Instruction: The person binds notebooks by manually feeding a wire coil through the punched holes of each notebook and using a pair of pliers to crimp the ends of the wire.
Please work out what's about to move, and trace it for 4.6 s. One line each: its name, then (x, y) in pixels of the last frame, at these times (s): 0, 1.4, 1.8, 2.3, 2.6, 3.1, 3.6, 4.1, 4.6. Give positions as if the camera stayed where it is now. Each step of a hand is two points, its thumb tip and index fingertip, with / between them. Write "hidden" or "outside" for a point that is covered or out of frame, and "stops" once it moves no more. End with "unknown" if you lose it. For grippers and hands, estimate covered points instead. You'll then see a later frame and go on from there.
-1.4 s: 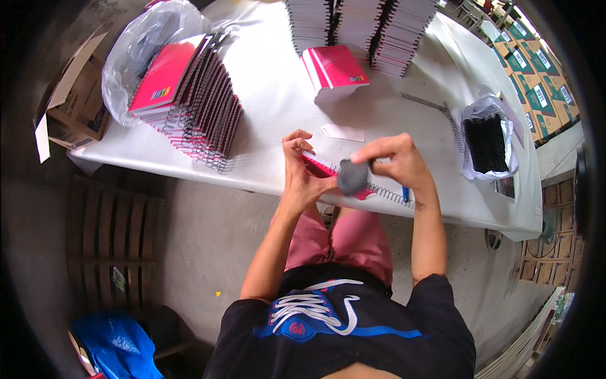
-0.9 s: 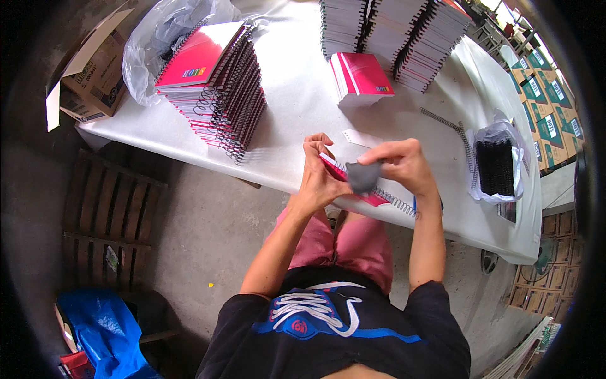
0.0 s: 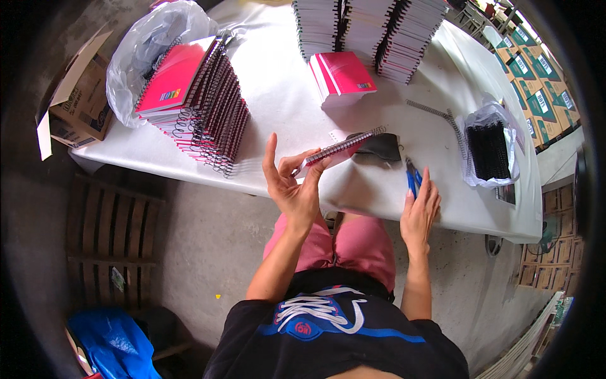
pink notebook: (331, 157) (313, 151) (327, 153) (220, 24) (185, 72) (180, 73) (170, 75) stops
pink notebook: (345, 73) (345, 73) (345, 73) (345, 73) (345, 73) (345, 73) (345, 73) (344, 72) (321, 119)
blue-handled pliers: (412, 176) (407, 180) (430, 185) stops
black wire coil: (345, 144) (317, 133) (321, 129) (235, 52) (221, 69) (209, 74) (192, 78) (199, 74) hidden
left hand: (322, 161)/(269, 135) (280, 155)/(257, 141) (248, 175)/(237, 154) (144, 115)/(129, 103) (143, 111)/(136, 95) (157, 103)/(139, 90) (129, 121)/(151, 89) (105, 193)/(105, 166) (302, 124)/(296, 113)
right hand: (408, 191)/(427, 169) (399, 187)/(409, 164) (358, 149)/(362, 114) (176, 12)/(155, 12) (190, 14)/(188, 9) (219, 14)/(204, 33) (201, 29)/(222, 3) (341, 59)/(361, 49) (330, 136)/(360, 85)

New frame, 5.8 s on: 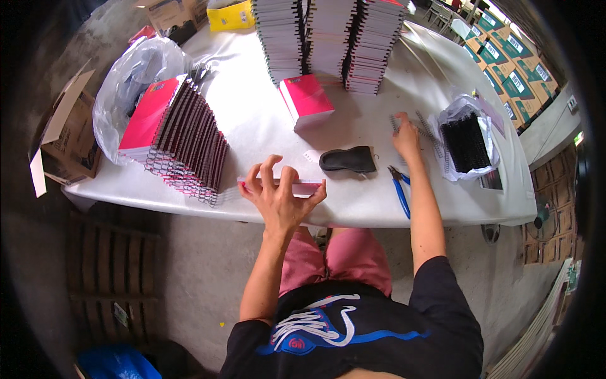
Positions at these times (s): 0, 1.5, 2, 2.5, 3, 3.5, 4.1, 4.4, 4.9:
pink notebook: (282, 189) (290, 190) (306, 192) (308, 189) (310, 189) (309, 190) (310, 188) (320, 185) (314, 183)
black rubber pad: (347, 160) (347, 160) (347, 191) (358, 186) (361, 175) (339, 158) (338, 163) (340, 135) (360, 188)
black wire coil: (396, 124) (342, 190) (367, 196) (358, 199) (355, 193) (331, 190) (327, 189) (326, 174) (315, 173)
left hand: (318, 182)/(294, 179) (322, 196)/(296, 178) (330, 196)/(300, 186) (330, 197)/(301, 183) (326, 195)/(294, 181) (324, 195)/(277, 166) (323, 195)/(275, 166) (322, 187)/(289, 169) (320, 187)/(283, 170)
right hand: (398, 130)/(394, 117) (340, 182)/(331, 174) (352, 178)/(340, 172) (346, 179)/(336, 174) (346, 175)/(337, 171) (335, 164)/(328, 157) (323, 167)/(312, 155) (349, 159)/(353, 138) (355, 212)/(372, 200)

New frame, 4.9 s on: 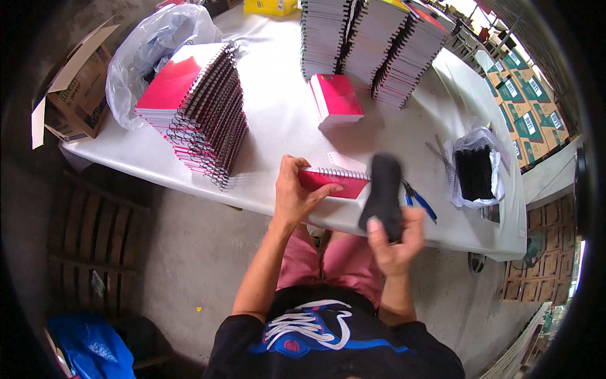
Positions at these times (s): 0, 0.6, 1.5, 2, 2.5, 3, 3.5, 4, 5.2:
pink notebook: (333, 184) (333, 197) (333, 194) (333, 176) (335, 192) (334, 197) (335, 197) (333, 179) (322, 172)
black rubber pad: (383, 197) (362, 188) (348, 147) (335, 191) (364, 158) (349, 170) (340, 147) stops
blue-handled pliers: (416, 198) (416, 198) (416, 198) (416, 198) (416, 198) (416, 198) (416, 198) (391, 222) (393, 199)
black wire coil: (339, 173) (351, 201) (345, 193) (343, 159) (351, 186) (346, 192) (345, 190) (343, 172) (317, 155)
left hand: (338, 189)/(306, 164) (341, 204)/(303, 165) (342, 199)/(301, 164) (329, 175)/(298, 161) (311, 172)/(310, 162) (312, 176)/(309, 166) (315, 178)/(313, 168) (326, 185)/(312, 183) (292, 171)/(276, 160)
right hand: (374, 220)/(393, 211) (347, 190)/(342, 175) (353, 164)/(351, 150) (331, 210)/(343, 198) (363, 173)/(354, 157) (350, 176)/(339, 162) (400, 183)/(414, 158) (380, 224)/(389, 197) (384, 205)/(394, 185)

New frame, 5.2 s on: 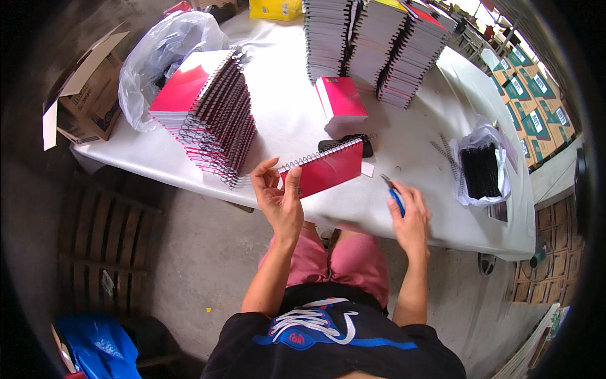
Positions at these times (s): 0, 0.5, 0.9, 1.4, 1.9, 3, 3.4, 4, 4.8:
pink notebook: (324, 171) (322, 142) (192, 48) (189, 76) stops
blue-handled pliers: (395, 196) (422, 194) stops
black wire coil: (320, 154) (294, 131) (232, 99) (175, 74) hidden hidden hidden hidden hidden
left hand: (296, 170)/(281, 160) (216, 300)/(175, 235) outside outside (165, 369)/outside outside (298, 281)/outside outside/(467, 363) outside/(470, 339)
right hand: (388, 203)/(397, 183) (369, 135)/(370, 111) (251, 15)/(242, 8) (257, 75)/(258, 62) (318, 223)/(315, 220) unknown

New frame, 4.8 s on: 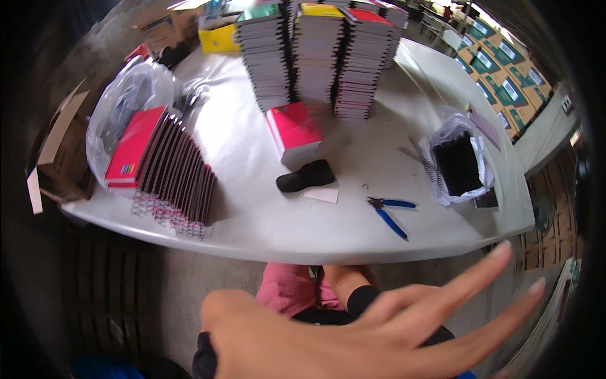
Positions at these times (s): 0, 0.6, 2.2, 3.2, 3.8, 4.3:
pink notebook: (295, 126) (295, 126) (312, 109) (327, 115) (319, 208) (295, 219)
black wire coil: (419, 153) (419, 153) (419, 153) (419, 153) (419, 153) (397, 134)
left hand: outside (205, 312)/(263, 330) (319, 165)/(303, 137) (278, 118)/(231, 112) (328, 208)/(325, 202) (331, 231)/(301, 214)

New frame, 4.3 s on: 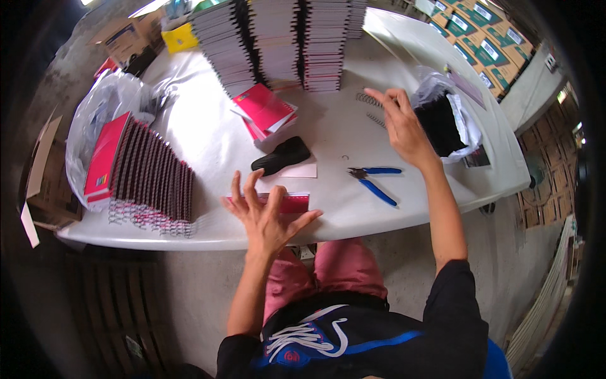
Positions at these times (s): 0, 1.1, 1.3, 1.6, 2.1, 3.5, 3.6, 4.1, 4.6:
pink notebook: (275, 204) (267, 209) (263, 211) (264, 216) (265, 216) (263, 215) (266, 213) (269, 220) (274, 218)
black rubber pad: (281, 156) (281, 156) (281, 156) (278, 153) (328, 187) (307, 178) (324, 182) (303, 181) (284, 169)
black wire coil: (371, 100) (333, 190) (352, 212) (342, 211) (337, 203) (332, 204) (333, 204) (313, 207) (297, 204)
left hand: (315, 211)/(281, 197) (318, 204)/(286, 184) (310, 206)/(279, 189) (311, 206)/(276, 199) (310, 207)/(277, 203) (306, 211)/(267, 194) (305, 209)/(266, 193) (298, 207)/(252, 191) (302, 212)/(252, 189)
right hand: (387, 122)/(368, 93) (323, 194)/(314, 176) (317, 185)/(304, 177) (294, 164)/(287, 140) (322, 205)/(313, 193) (311, 180)/(304, 174) (322, 185)/(310, 177) (304, 185)/(289, 177) (290, 173)/(275, 166)

